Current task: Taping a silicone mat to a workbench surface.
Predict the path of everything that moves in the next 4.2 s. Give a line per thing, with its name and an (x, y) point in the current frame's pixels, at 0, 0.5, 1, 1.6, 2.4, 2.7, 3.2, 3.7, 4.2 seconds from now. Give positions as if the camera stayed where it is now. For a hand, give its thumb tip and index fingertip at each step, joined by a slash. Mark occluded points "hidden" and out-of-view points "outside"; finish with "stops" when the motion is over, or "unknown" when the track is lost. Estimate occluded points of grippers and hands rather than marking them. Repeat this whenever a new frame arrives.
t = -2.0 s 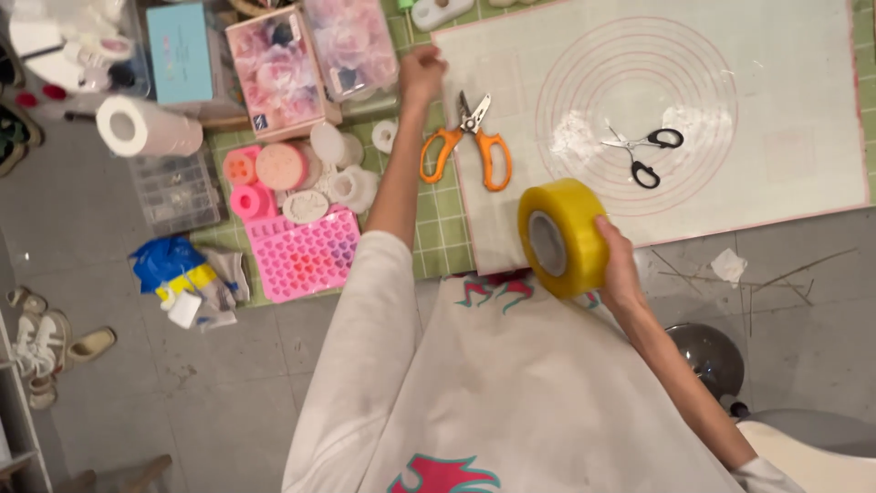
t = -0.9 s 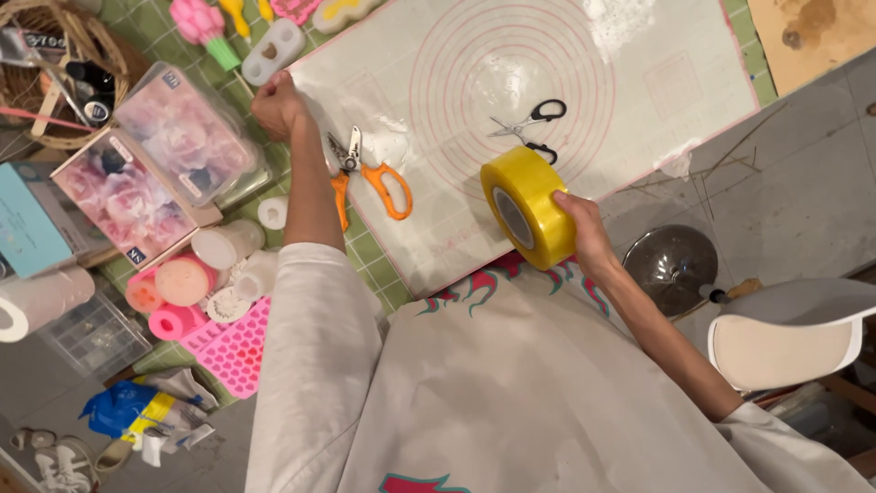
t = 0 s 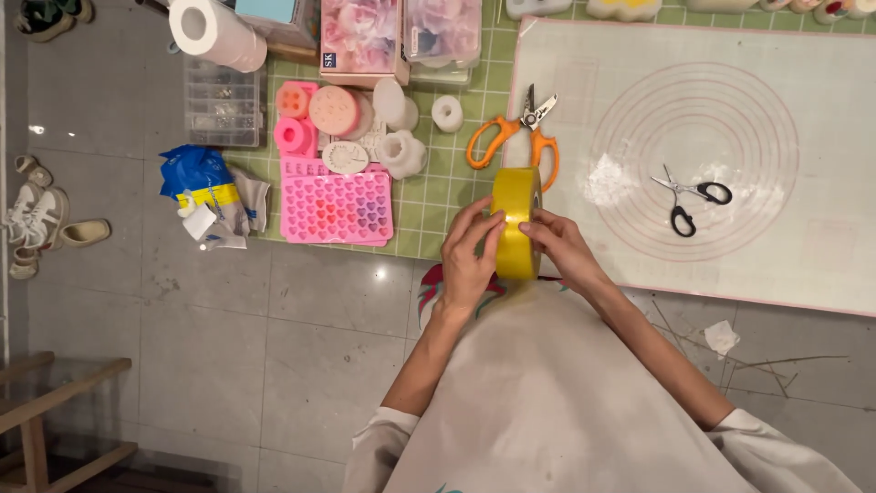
yellowish packing tape roll: (516, 223) (524, 226) (543, 235) (536, 244) (537, 249) (540, 248) (533, 246) (531, 212) (534, 208)
left hand: (499, 226)/(500, 212) (509, 223)/(504, 217) (537, 226)/(517, 200) (535, 233)/(511, 203) (533, 189)/(534, 191) (538, 220)/(541, 209) (528, 255)/(533, 239) (522, 234)/(524, 221) (533, 190)/(530, 174)
right hand: (524, 227)/(512, 221) (532, 234)/(520, 223) (564, 227)/(544, 233) (549, 260)/(534, 243) (548, 270)/(534, 250) (553, 266)/(537, 249) (554, 218)/(534, 232) (556, 185)/(531, 188) (561, 174)/(532, 173)

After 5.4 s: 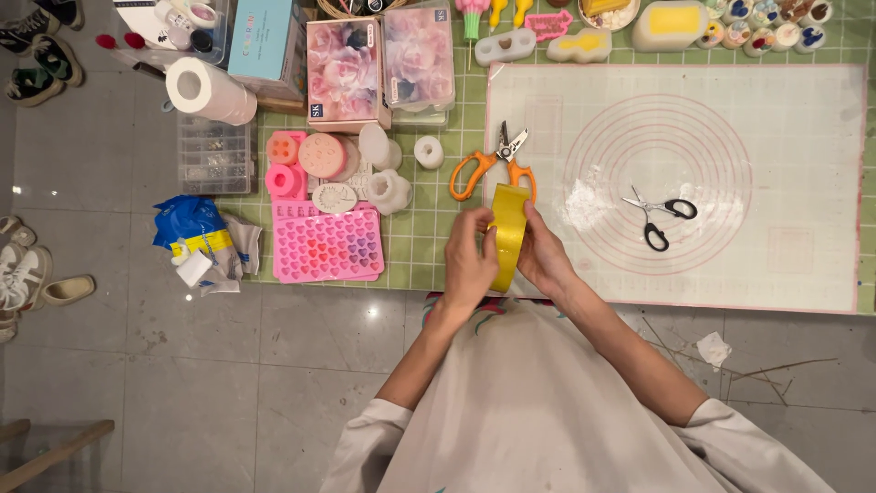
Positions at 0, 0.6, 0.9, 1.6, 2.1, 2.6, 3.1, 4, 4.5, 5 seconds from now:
yellowish packing tape roll: (506, 237) (497, 240) (499, 237) (495, 230) (479, 237) (489, 224) (496, 236) (478, 257) stops
small black-handled scissors: (658, 216) (658, 216) (658, 216) (658, 216) (658, 216) (658, 216) (658, 216) (652, 216) (629, 205) (519, 248)
strip of clear tape: hidden hidden hidden hidden hidden hidden (497, 203) (500, 179) (492, 187) (496, 208)
left hand: (492, 226)/(488, 211) (484, 221)/(485, 215) (481, 235)/(486, 228) (491, 212)/(489, 210) (472, 217)/(469, 220) (492, 222)/(485, 185) (492, 196)/(498, 185) (493, 137)/(484, 124) (512, 135)/(500, 124) (510, 155)/(498, 145)
right hand: (532, 203)/(504, 208) (488, 288)/(492, 230) (479, 284)/(491, 240) (475, 287)/(486, 234) (470, 282)/(480, 236) (483, 269)/(482, 229) (482, 268)/(485, 223) (650, 232)/(684, 204) (631, 217)/(640, 197) (526, 244)/(552, 204)

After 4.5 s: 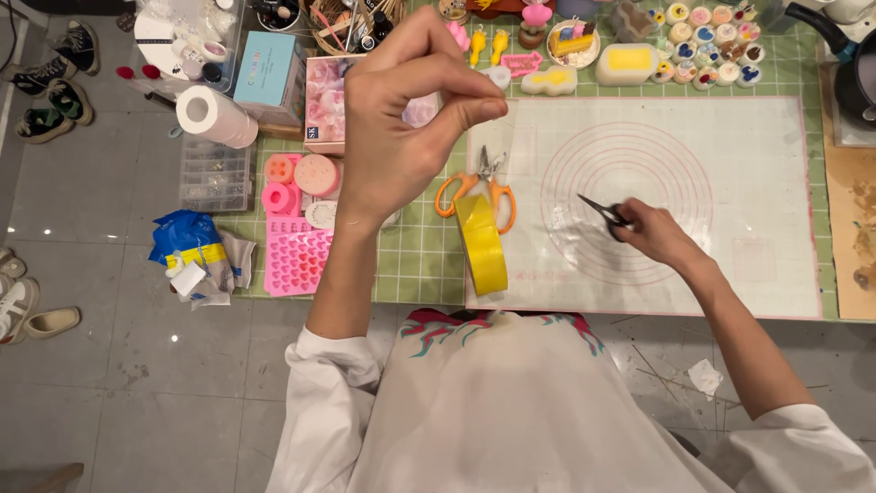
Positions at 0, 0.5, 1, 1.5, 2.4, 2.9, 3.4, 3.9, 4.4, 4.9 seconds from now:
small black-handled scissors: (609, 215) (514, 225) (566, 205) (575, 241) stops
strip of clear tape: (489, 148) (493, 163) (485, 163) (468, 151) (485, 111) (449, 138) (413, 190) (431, 125) (417, 200) (429, 195)
left hand: (503, 106)/(494, 93) (502, 119)/(493, 106) (494, 124)/(484, 111) (445, 110)/(436, 102) (400, 154)/(382, 138) (221, 145)/(285, 157) (280, 81)/(322, 128) (295, 91)/(351, 140) (308, 53)/(349, 116) (316, 60)/(346, 113)
right hand: (613, 235)/(620, 218) (518, 251)/(540, 215) (547, 235)/(577, 196) (518, 221)/(520, 208) (519, 96)/(465, 118) (573, 136)/(535, 177) (517, 228)/(460, 246) (516, 183)/(476, 104) (474, 283)/(434, 253) (509, 248)/(495, 265)

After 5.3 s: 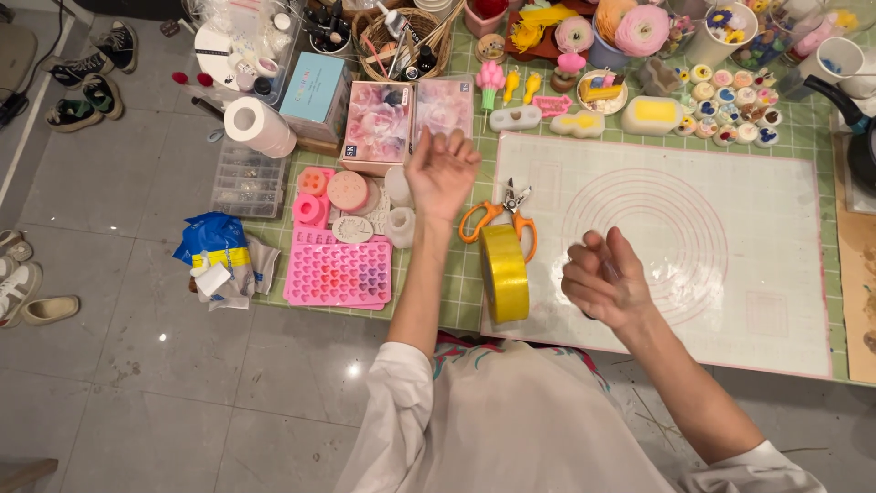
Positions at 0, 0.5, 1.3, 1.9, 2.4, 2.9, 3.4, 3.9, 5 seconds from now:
yellowish packing tape roll: (504, 273) (504, 273) (504, 273) (500, 274) (476, 289) (423, 303) (436, 298) (415, 303) (415, 303)
small black-handled scissors: (592, 279) (592, 279) (592, 279) (592, 279) (592, 279) (592, 279) (592, 279) (592, 279) (569, 303)
strip of clear tape: (520, 216) (579, 158) (546, 186) (681, 211) (653, 188) (679, 187) (667, 192) (644, 193) (711, 192)
left hand: (424, 130)/(436, 155) (493, 182)/(515, 169) (533, 178)/(529, 165) (503, 263)/(461, 241) (496, 283)/(486, 279) (485, 300)/(448, 284) (497, 269)/(482, 259) (535, 247)/(532, 240) (588, 321)/(582, 302)
right hand: (625, 227)/(592, 242) (675, 114)/(654, 96) (531, 229)/(550, 165) (640, 203)/(689, 190) (601, 193)/(645, 172) (681, 177)/(679, 171) (653, 190)/(645, 187) (629, 195)/(630, 180) (711, 186)/(713, 174)

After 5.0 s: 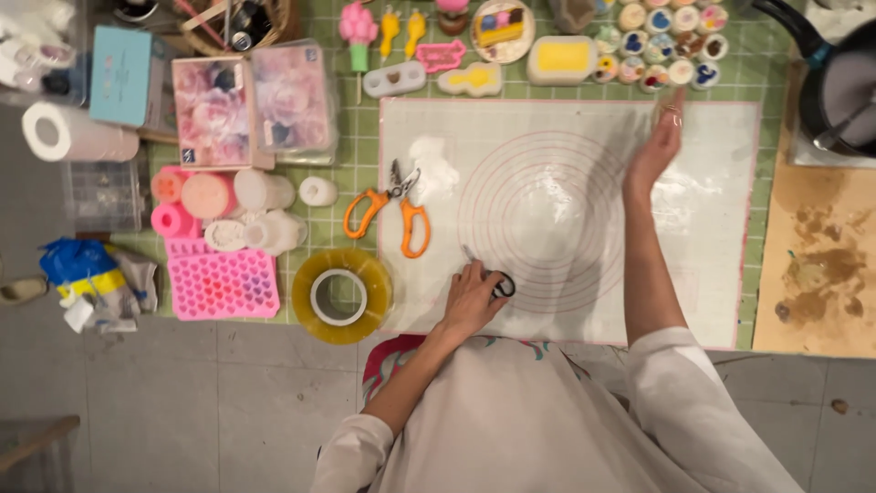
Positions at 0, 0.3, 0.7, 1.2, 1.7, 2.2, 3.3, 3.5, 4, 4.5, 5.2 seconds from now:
strip of clear tape: (672, 118) (645, 118) (709, 131) (719, 149) (706, 176) (728, 129) (741, 137) (784, 139) (800, 136) (692, 179) (756, 194)
small round candle with red flower: (654, 78) (654, 78) (706, 113) (729, 123) (733, 138) (769, 89) hidden hidden hidden (654, 67) (654, 67)
left hand: (505, 302)/(501, 281) (497, 297)/(500, 280) (495, 295)/(497, 283) (568, 212)/(569, 185) (706, 167)/(723, 135) (732, 123)/(746, 98) (679, 75)/(700, 44) (680, 78)/(700, 40) (680, 79)/(699, 43) (700, 78)/(690, 48) (549, 197)/(537, 180)
right hand: (671, 111)/(681, 88) (625, 118)/(636, 95) (717, 127)/(729, 105) (749, 152)/(749, 122) (739, 169)/(716, 141) (764, 117)/(732, 100) (673, 140)/(729, 111) (786, 138)/(786, 129) (793, 134)/(790, 123) (632, 199)/(676, 155) (695, 191)/(748, 163)

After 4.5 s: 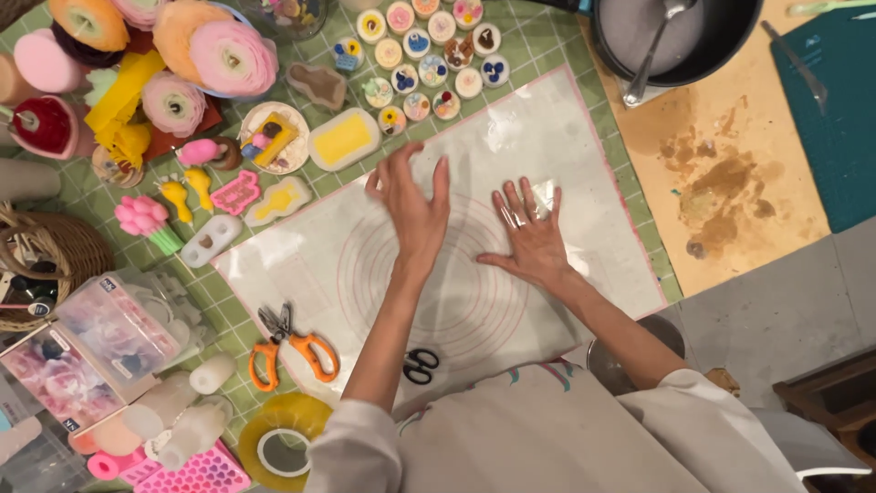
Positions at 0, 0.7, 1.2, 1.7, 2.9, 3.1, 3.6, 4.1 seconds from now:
strip of clear tape: (526, 211) (593, 195) (577, 234) (553, 235) (531, 247) (511, 247) (591, 223) (519, 258)
left hand: (448, 163)/(419, 143) (359, 379)/(340, 370) (352, 413)/(331, 405) (345, 423)/(330, 416) (338, 425)/(325, 418) (340, 422)/(327, 414) (337, 424)/(324, 418) (333, 417)/(318, 411)
right hand: (479, 260)/(500, 193) (537, 216)/(572, 165) (517, 268)/(554, 206) (484, 274)/(533, 207) (482, 282)/(517, 227) (487, 271)/(489, 236) (602, 227)/(626, 192) (485, 290)/(499, 243)

